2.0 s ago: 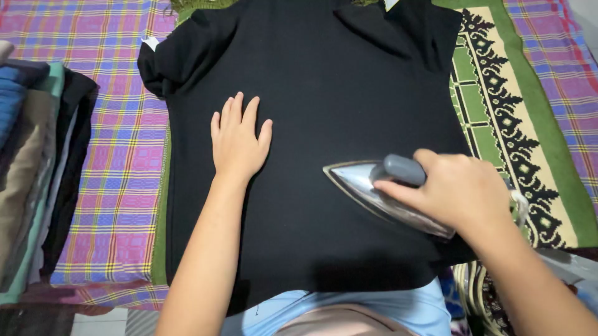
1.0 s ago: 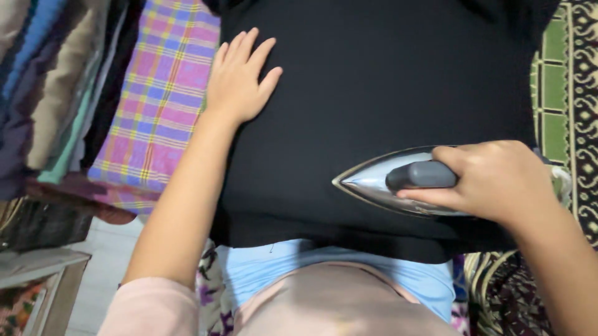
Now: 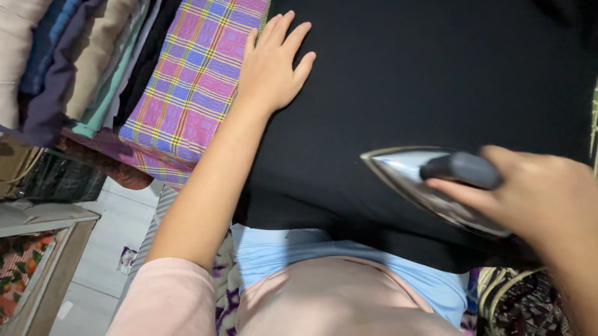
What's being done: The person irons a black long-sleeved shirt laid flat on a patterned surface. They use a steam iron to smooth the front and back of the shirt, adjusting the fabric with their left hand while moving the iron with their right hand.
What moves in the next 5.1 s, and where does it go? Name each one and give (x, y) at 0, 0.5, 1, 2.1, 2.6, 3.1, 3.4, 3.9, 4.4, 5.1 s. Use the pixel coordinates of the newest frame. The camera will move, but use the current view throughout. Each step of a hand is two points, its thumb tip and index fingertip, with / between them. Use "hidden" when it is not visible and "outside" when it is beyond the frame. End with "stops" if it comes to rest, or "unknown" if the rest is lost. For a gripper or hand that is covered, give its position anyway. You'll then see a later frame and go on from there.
steel iron with grey handle: (454, 189) (394, 177) (453, 177) (455, 156) (410, 122) (480, 137) (402, 95) (486, 109) (423, 88) (531, 121)
left hand: (309, 56)/(304, 23) (305, 57)/(299, 24) (303, 56)/(296, 23) (301, 59)/(293, 29) stops
right hand: (442, 189)/(494, 176) (363, 170)/(414, 162) (433, 168)/(492, 165) (432, 147)/(490, 143) (380, 105)/(433, 95) (462, 124)/(519, 116) (372, 80)/(424, 64) (460, 90)/(519, 87) (394, 73)/(449, 60) (510, 93)/(568, 98)

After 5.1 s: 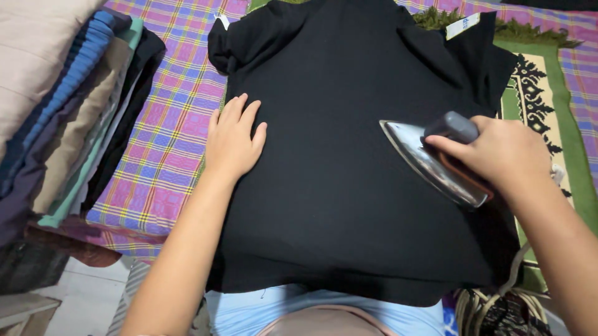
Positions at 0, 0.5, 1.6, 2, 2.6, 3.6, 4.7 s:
steel iron with grey handle: (447, 162) (366, 120) (394, 136) (406, 204) (318, 182) (291, 214) (295, 209)
left hand: (262, 126)/(255, 101) (259, 124)/(251, 100) (263, 123)/(257, 100) (265, 126)/(257, 103) (242, 135)/(240, 117) (240, 143)/(229, 144) (236, 141)/(228, 144)
right hand: (427, 144)/(468, 144) (341, 103)/(381, 92) (373, 121)/(411, 112) (388, 207)/(423, 195) (290, 176)/(329, 161) (262, 222)/(300, 203) (265, 216)/(305, 196)

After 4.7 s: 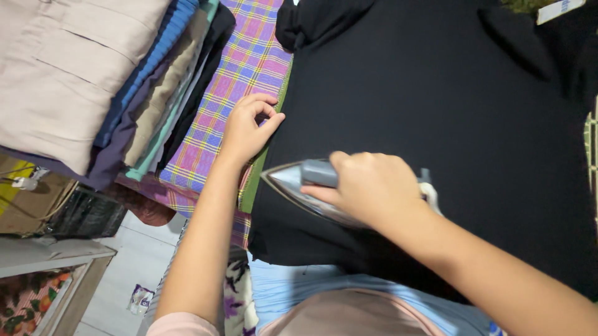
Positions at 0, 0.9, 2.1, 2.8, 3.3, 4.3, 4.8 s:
steel iron with grey handle: (335, 189) (331, 156) (341, 154) (363, 156) (366, 166) (357, 153) (372, 180)
left hand: (280, 117)/(272, 120) (275, 109)/(270, 110) (273, 112)/(267, 105) (280, 116)/(271, 103) stops
right hand: (304, 192)/(345, 178) (299, 146)/(339, 134) (313, 147)/(353, 138) (337, 147)/(376, 142) (341, 161)/(382, 155) (328, 145)/(371, 137) (344, 177)/(390, 168)

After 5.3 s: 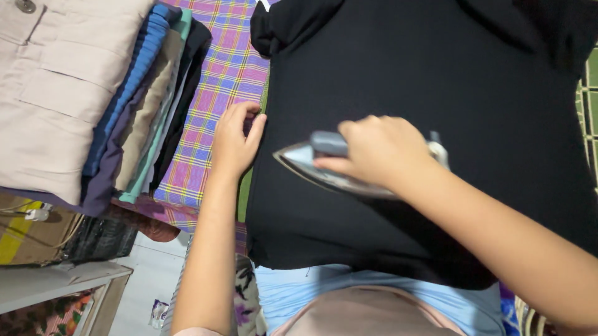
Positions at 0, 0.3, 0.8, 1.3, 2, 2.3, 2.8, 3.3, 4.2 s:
steel iron with grey handle: (344, 165) (394, 200) (324, 197) (442, 204) (361, 127) (397, 183) (355, 113) stops
left hand: (263, 117)/(257, 108) (265, 116)/(259, 107) (263, 113)/(257, 106) (263, 118)/(256, 103) (261, 121)/(251, 111) (264, 122)/(254, 113) (309, 164)/(319, 154) (337, 196)/(347, 185) (343, 197)/(352, 194)
right hand: (318, 165)/(356, 148) (363, 207)/(404, 188) (297, 206)/(329, 185) (419, 197)/(471, 190) (335, 118)/(372, 106) (369, 183)/(417, 173) (329, 98)/(372, 84) stops

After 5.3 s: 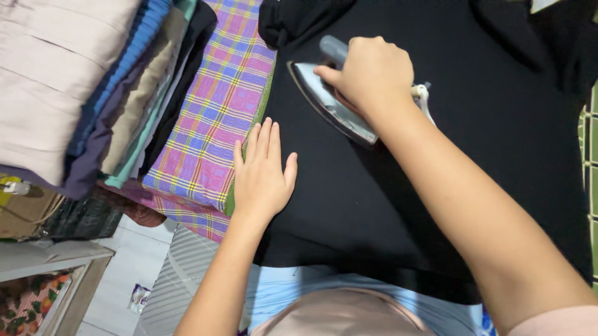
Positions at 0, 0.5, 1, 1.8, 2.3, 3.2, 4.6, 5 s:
steel iron with grey handle: (342, 96) (360, 123) (326, 95) (370, 107) (378, 93) (410, 100) (505, 190) (527, 110)
left hand: (293, 157)/(272, 124) (336, 178)/(300, 140) (328, 172)/(291, 138) (363, 188)/(341, 142) (375, 194)/(364, 150) (377, 190)/(369, 147) (375, 111)/(376, 102) (352, 78)/(374, 84)
right hand: (317, 72)/(357, 65) (334, 108)/(375, 100) (298, 80)/(337, 71) (347, 89)/(390, 82) (353, 74)/(396, 68) (384, 76)/(430, 74) (487, 166)/(541, 173) (514, 74)/(571, 79)

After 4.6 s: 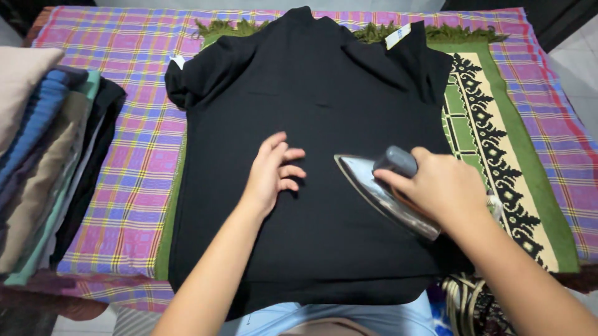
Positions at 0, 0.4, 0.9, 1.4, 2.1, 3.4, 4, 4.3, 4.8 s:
steel iron with grey handle: (396, 190) (400, 125) (420, 164) (397, 125) (407, 164) (340, 159) (316, 148) (324, 169) (403, 146)
left hand: (284, 145)/(287, 137) (261, 120)/(284, 123) (246, 120)/(261, 120) (257, 117)/(271, 117) (273, 143)/(265, 120) (260, 132)/(246, 113) (255, 129)/(244, 114) stops
right hand: (377, 174)/(418, 171) (382, 100)/(421, 98) (403, 144)/(446, 144) (382, 101)/(420, 97) (390, 148)/(431, 143) (317, 144)/(354, 137) (291, 131)/(328, 126) (302, 163)/(335, 153) (388, 123)/(428, 124)

